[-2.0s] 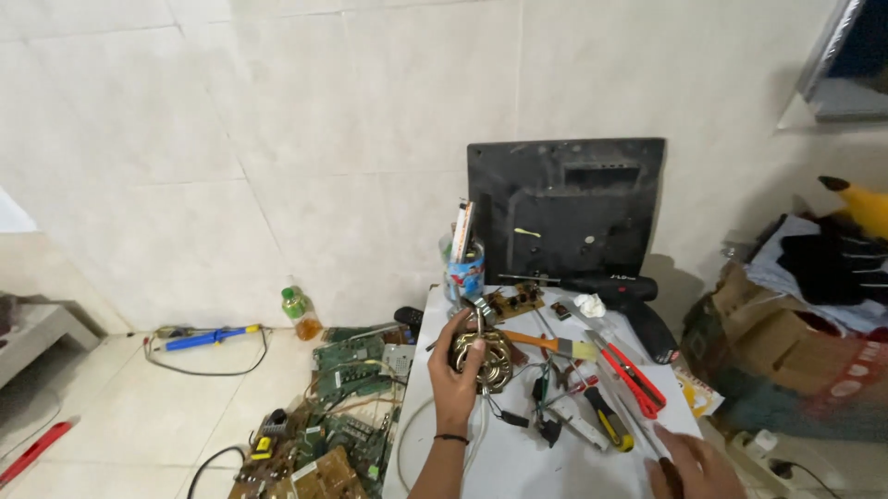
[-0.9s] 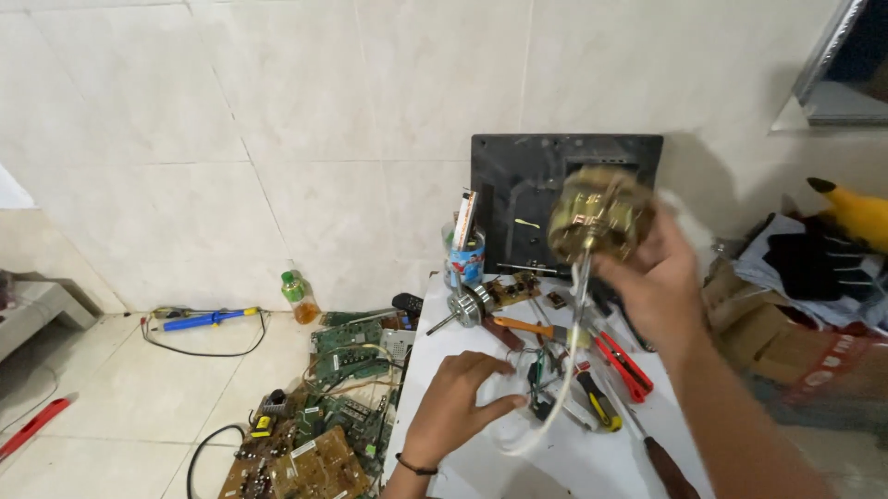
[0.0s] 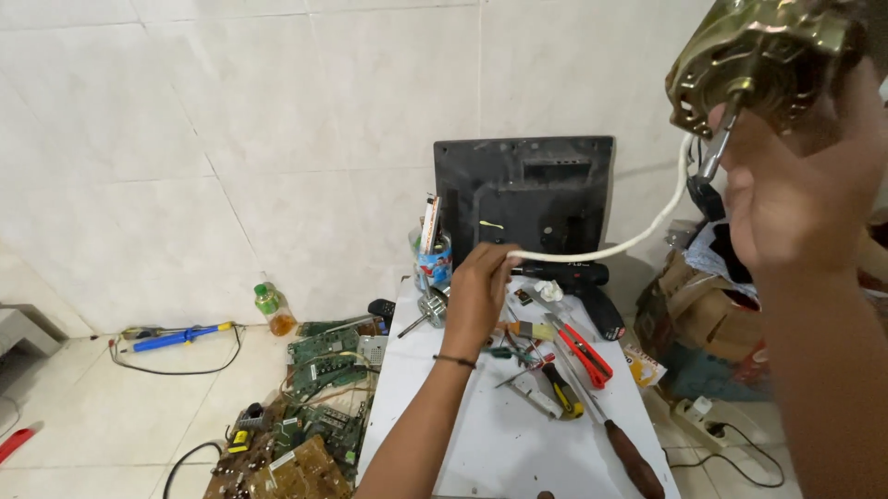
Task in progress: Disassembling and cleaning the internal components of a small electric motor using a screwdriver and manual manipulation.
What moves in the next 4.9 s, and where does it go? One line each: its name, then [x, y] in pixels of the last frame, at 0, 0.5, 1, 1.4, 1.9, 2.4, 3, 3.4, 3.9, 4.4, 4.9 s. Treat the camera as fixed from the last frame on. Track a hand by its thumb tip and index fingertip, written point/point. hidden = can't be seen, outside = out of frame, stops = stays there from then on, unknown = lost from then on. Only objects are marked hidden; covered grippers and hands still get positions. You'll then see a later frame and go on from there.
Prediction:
brass-colored electric motor with white cable: [763, 62] [740, 112] [514, 273] [451, 344] [441, 373] stops
left hand: [513, 263]/[521, 254] [545, 232]/[558, 218] [498, 334]/[516, 319] [403, 355]/[397, 325] [456, 396]/[430, 349] [452, 394]/[428, 349] [457, 393]/[422, 347] [452, 387]/[426, 349] [450, 378]/[423, 344] [455, 394]/[454, 384] [468, 470]/[470, 453]
right hand: [731, 113]/[796, 44] [712, 170]/[771, 86] [536, 301]/[512, 240] [477, 367]/[445, 313] [461, 394]/[434, 348] [534, 328]/[549, 320] [578, 334]/[571, 331] [537, 341]/[530, 338] [520, 331]/[517, 327] [520, 412]/[509, 397] [492, 454]/[486, 451]

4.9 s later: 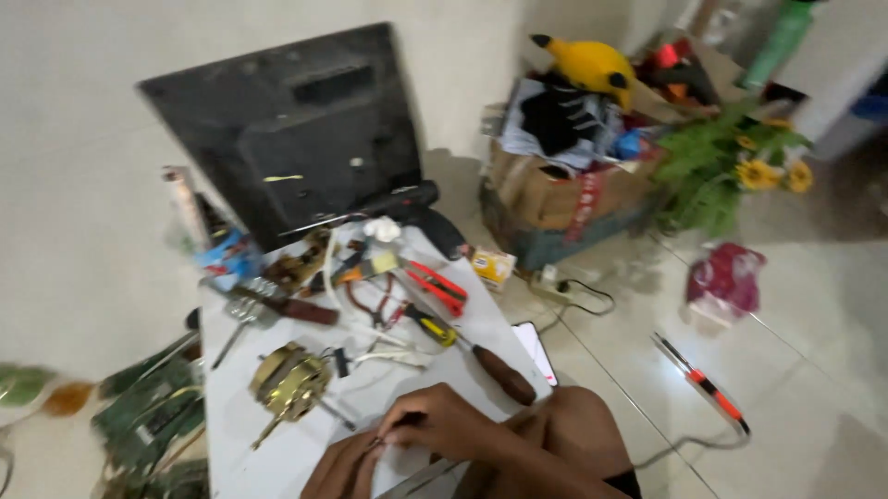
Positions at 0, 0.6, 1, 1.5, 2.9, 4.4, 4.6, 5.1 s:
left hand: [381, 455]/[378, 437] [393, 444]/[389, 443] [407, 456]/[400, 445] [391, 444]/[392, 450] [276, 392]/[282, 373] [288, 397]/[291, 386] [285, 397]/[289, 385] [295, 399]/[292, 385]
right hand: [394, 439]/[386, 438] [420, 441]/[416, 436] [420, 449]/[415, 446] [415, 437]/[416, 434] [371, 415]/[363, 390] [313, 389]/[295, 369] [310, 394]/[285, 377] [318, 391]/[293, 376]

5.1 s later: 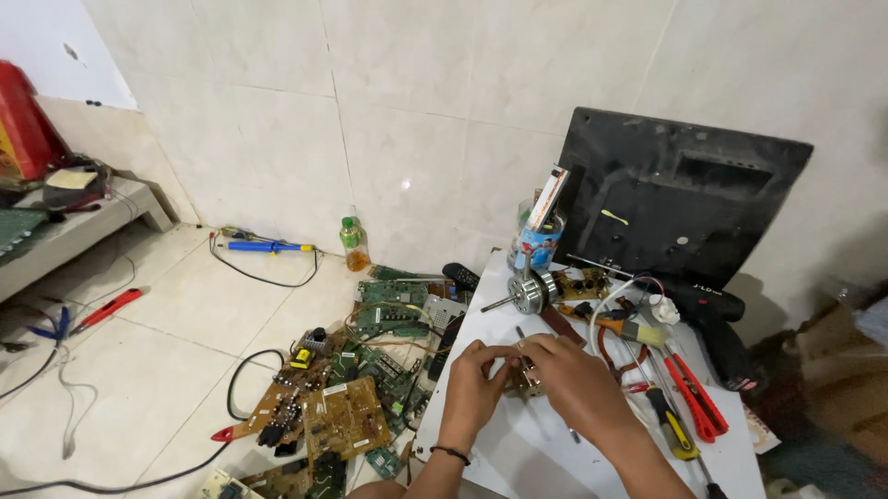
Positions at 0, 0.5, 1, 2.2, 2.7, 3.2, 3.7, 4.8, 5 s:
brass-colored electric motor with white cable: [527, 369] [528, 367] [533, 360] [538, 361] [538, 366] [539, 372] [537, 372] [544, 366] [545, 359]
left hand: [511, 369]/[516, 357] [512, 367]/[517, 359] [516, 369]/[519, 357] [518, 376]/[525, 361] [547, 408]/[517, 331] [548, 410]/[526, 342] [547, 412]/[523, 343] [544, 401]/[529, 335] [531, 388]/[513, 330]
right hand: [536, 377]/[525, 351] [549, 375]/[524, 352] [553, 379]/[528, 351] [546, 379]/[543, 353] [574, 391]/[557, 373] [575, 398]/[571, 384] [573, 397]/[571, 380] [557, 401]/[564, 357] [552, 401]/[559, 372]

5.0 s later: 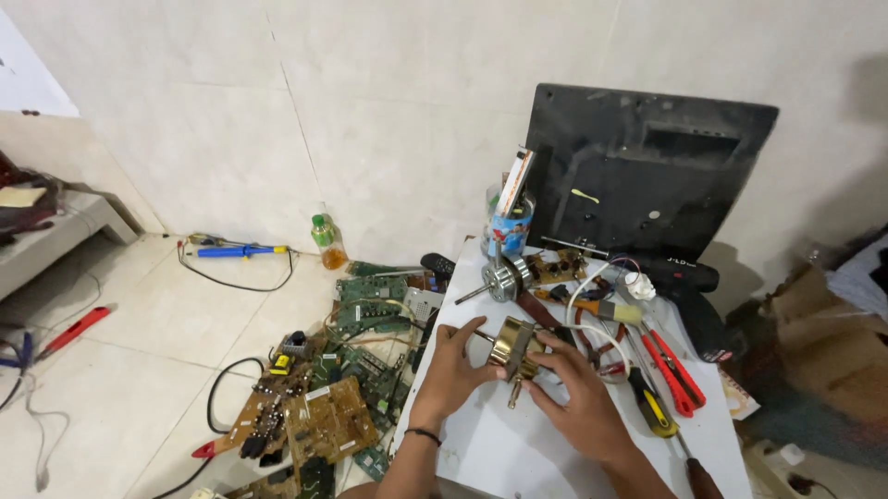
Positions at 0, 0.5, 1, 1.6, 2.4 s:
left hand: [506, 377]/[486, 320] [460, 343]/[472, 326] [477, 346]/[480, 342] [484, 348]/[482, 337] [498, 356]/[497, 344]

